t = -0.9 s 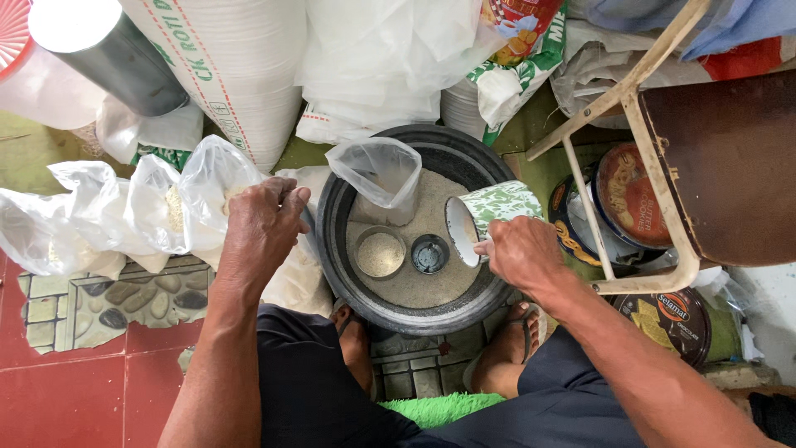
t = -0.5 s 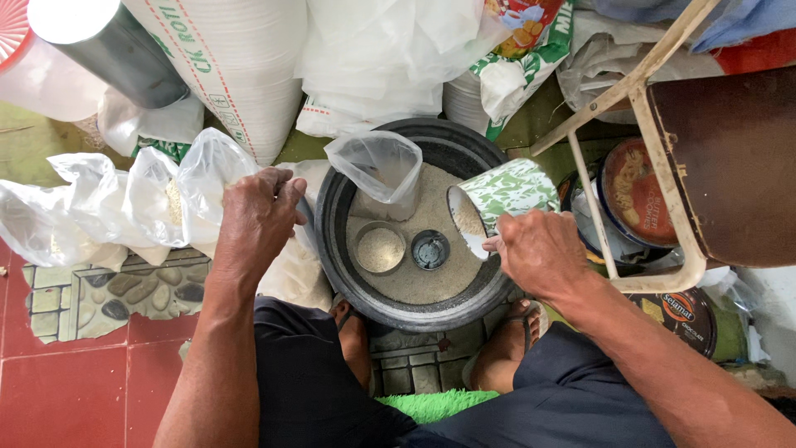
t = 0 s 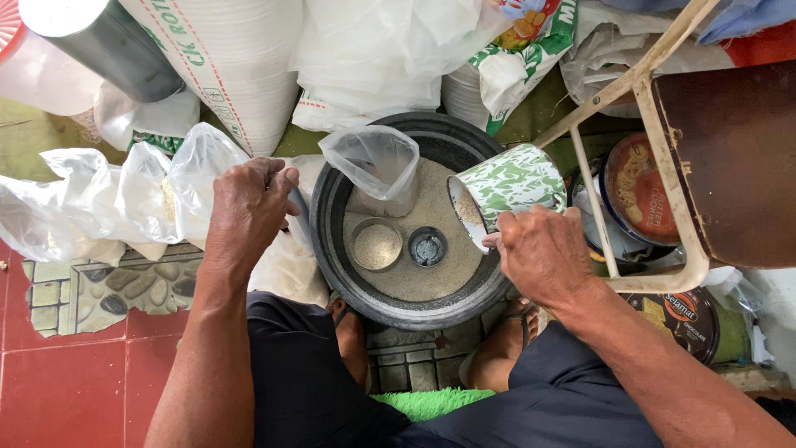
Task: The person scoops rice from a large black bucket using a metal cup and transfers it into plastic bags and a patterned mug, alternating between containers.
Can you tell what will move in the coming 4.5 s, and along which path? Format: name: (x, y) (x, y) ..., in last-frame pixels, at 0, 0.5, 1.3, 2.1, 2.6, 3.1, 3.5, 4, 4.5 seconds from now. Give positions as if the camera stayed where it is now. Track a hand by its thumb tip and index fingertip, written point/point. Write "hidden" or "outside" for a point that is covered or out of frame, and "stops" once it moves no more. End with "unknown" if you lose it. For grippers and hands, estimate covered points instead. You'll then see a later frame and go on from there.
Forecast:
green and white patterned mug: (507, 193) (503, 187) (511, 183) (512, 179) (510, 177) (512, 178) (515, 175) (511, 173) (507, 175)
left hand: (295, 172)/(288, 168) (289, 175)/(283, 171) (287, 173)/(279, 170) (284, 178)/(276, 176) (281, 177)/(276, 181) stops
right hand: (494, 239)/(511, 235) (486, 241)/(505, 236) (493, 240)/(511, 239) (503, 243)/(514, 240) (500, 241)/(512, 237) (507, 249)/(515, 243) (513, 249)/(517, 242) (511, 246)/(515, 242) (512, 255)/(512, 245)

